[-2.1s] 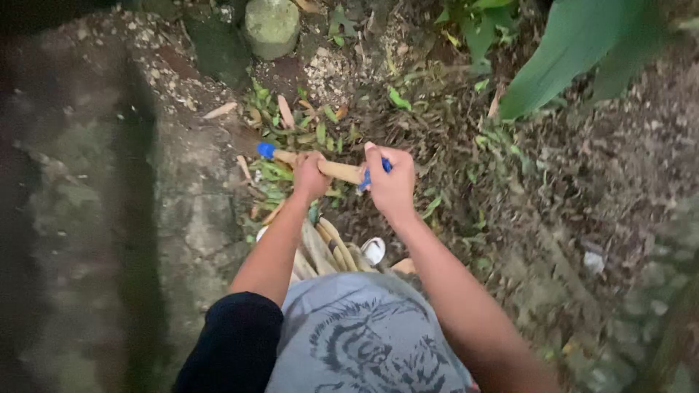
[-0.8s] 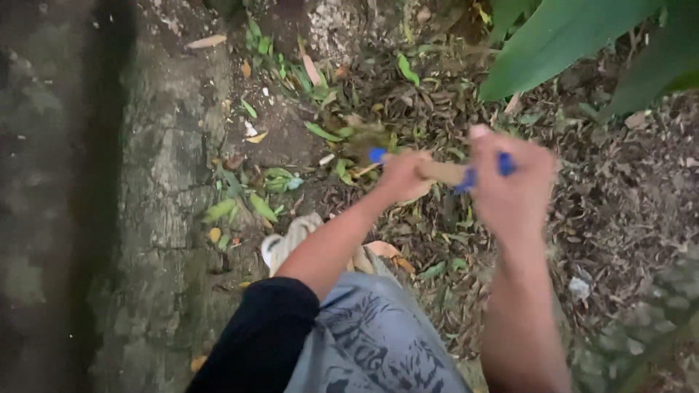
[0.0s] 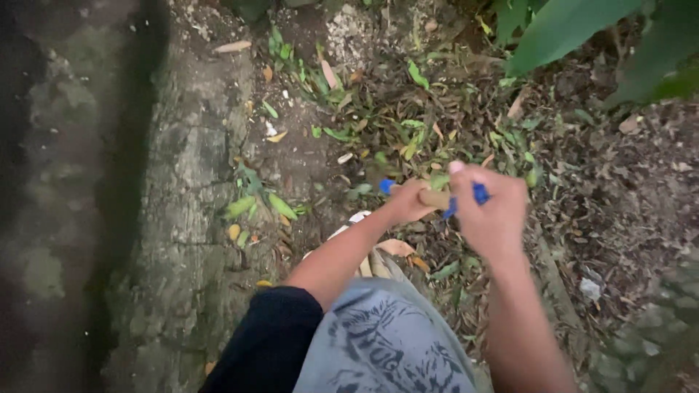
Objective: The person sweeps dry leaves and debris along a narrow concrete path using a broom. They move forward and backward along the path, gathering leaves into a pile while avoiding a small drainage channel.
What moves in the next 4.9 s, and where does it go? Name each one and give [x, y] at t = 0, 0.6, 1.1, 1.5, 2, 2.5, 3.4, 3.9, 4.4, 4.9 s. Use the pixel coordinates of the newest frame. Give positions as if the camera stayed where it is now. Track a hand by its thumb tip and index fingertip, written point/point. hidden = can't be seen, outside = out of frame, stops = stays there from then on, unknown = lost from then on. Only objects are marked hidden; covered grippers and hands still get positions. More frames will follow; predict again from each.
broom with wooden handle and blue fittings: [421, 196] [283, 239] [359, 290] [357, 281] [441, 311] [418, 331] [395, 231] [350, 197] [296, 159] [336, 140]
left hand: [438, 207]/[432, 207] [313, 230]/[306, 215] [378, 268]/[377, 255] [374, 271]/[368, 266] [434, 290]/[431, 276] [406, 286]/[405, 274] [403, 219]/[397, 214] [368, 181]/[364, 186] [318, 163]/[312, 153] [352, 132]/[344, 138]
right hand: [454, 170]/[450, 198] [319, 268]/[325, 290] [399, 332]/[395, 381] [394, 304]/[403, 335] [540, 386]/outside outside [448, 248]/[440, 284] [382, 199]/[380, 220] [337, 167]/[339, 197] [400, 140]/[381, 153]

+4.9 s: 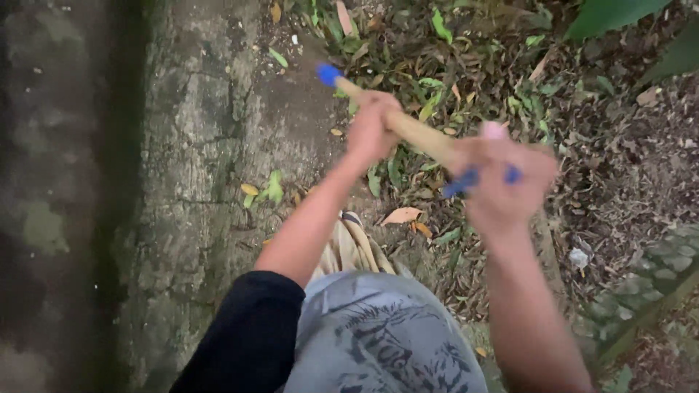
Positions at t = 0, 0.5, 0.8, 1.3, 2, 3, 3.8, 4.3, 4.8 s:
broom with wooden handle and blue fittings: [391, 118] [421, 138] [343, 109] [407, 16] outside outside outside [495, 12] outside
left hand: [399, 105]/[389, 111] [423, 152]/[429, 144] [361, 98]/[347, 94] [403, 62]/[401, 49] outside outside outside [476, 70]/[480, 54] [402, 40]/[410, 30]
right hand: [488, 136]/[460, 146] [507, 121]/[472, 150] [414, 110]/[423, 154] outside outside outside outside outside outside/[482, 38]

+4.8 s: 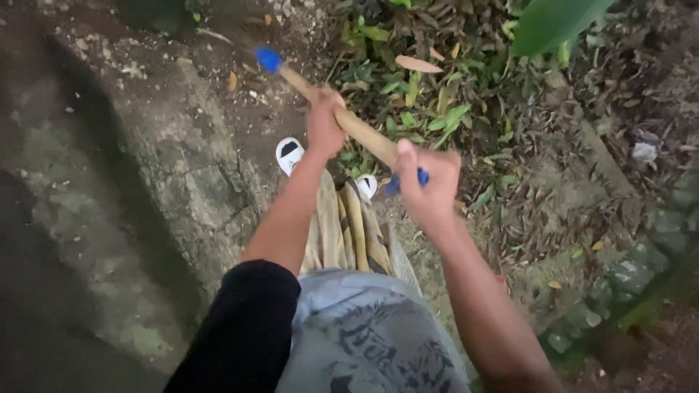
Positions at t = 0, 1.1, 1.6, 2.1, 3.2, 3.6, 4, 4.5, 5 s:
broom with wooden handle and blue fittings: [336, 114] [369, 131] [376, 141] [499, 182] [544, 302] [513, 363] outside outside outside
left hand: [341, 120]/[344, 110] [383, 137]/[387, 121] [386, 141]/[381, 133] [499, 183]/[504, 175] [501, 261]/[508, 251] [466, 305]/[477, 304] [435, 365]/[442, 365] outside outside
right hand: [401, 147]/[399, 186] [488, 168]/[454, 191] [464, 150]/[442, 191] [575, 243]/[543, 268] outside outside outside outside outside

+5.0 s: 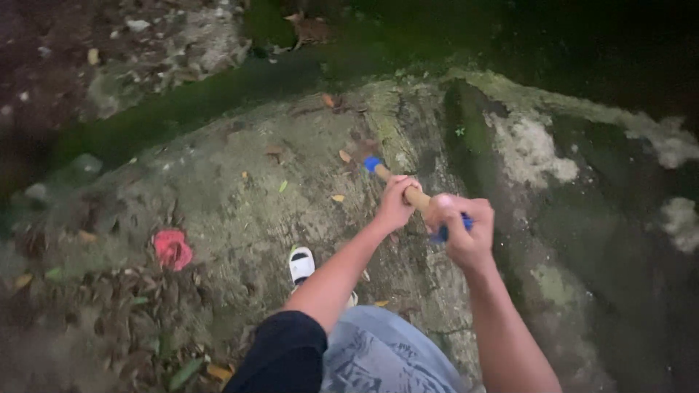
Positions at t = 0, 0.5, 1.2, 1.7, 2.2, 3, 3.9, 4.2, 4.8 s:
broom with wooden handle and blue fittings: [408, 192] [323, 179] [358, 149] [387, 181] [403, 245] [445, 280] [301, 356] outside [285, 340]
left hand: [419, 202]/[418, 191] [350, 203]/[344, 196] [375, 173]/[374, 157] [403, 206]/[405, 195] [420, 261]/[417, 253] [460, 298]/[458, 286] [325, 353]/[326, 341] outside/[266, 385] [324, 339]/[320, 323]
right hand: [437, 201]/[435, 236] [388, 128]/[390, 155] [396, 134]/[395, 158] [398, 174]/[399, 192] [485, 234]/[492, 277] [520, 300]/[502, 303] outside outside [283, 370]/outside

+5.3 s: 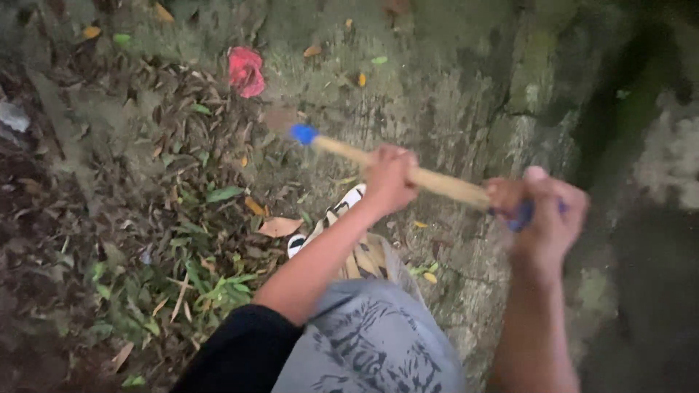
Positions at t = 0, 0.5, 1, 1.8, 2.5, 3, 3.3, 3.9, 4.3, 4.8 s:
broom with wooden handle and blue fittings: [400, 171] [382, 113] [450, 43] outside outside outside outside outside outside outside
left hand: [417, 190]/[417, 175] [392, 118]/[389, 103] [460, 76]/[458, 65] outside outside outside outside outside [621, 4]/outside outside
right hand: [535, 173]/[524, 216] [430, 92]/[428, 121] outside/[570, 35] outside outside outside outside outside outside outside

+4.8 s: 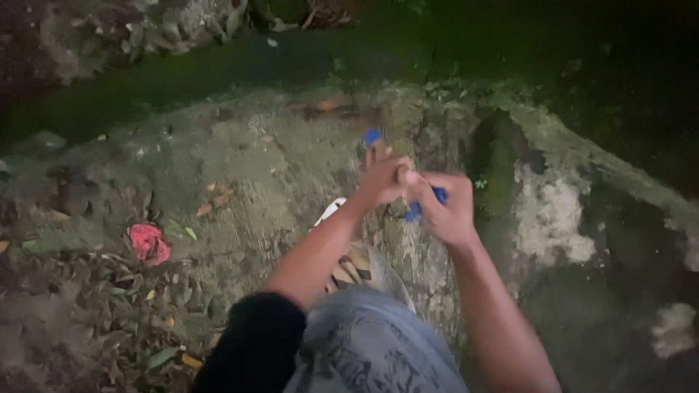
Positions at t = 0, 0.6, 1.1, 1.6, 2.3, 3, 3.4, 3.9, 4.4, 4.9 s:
broom with wooden handle and blue fittings: [391, 164] [396, 126] [289, 173] [231, 189] [124, 233] [142, 210] [179, 168] [241, 55] [213, 85] [215, 84]
left hand: [406, 180]/[412, 170] [411, 141]/[413, 123] [323, 182]/[310, 164] [270, 192]/[270, 183] [185, 220]/[180, 213] [202, 197]/[192, 198] [233, 174]/[229, 166] [294, 89]/[290, 72] [254, 102]/[251, 97] [266, 105]/[252, 98]
right hand: [410, 175]/[415, 209] [466, 96]/[462, 131] [357, 125]/[366, 151] [211, 180]/[224, 209] [68, 246]/[88, 267] [102, 180]/[113, 211] [146, 106]/[162, 139] outside/[213, 42] outside/[266, 7] [184, 50]/[197, 80]

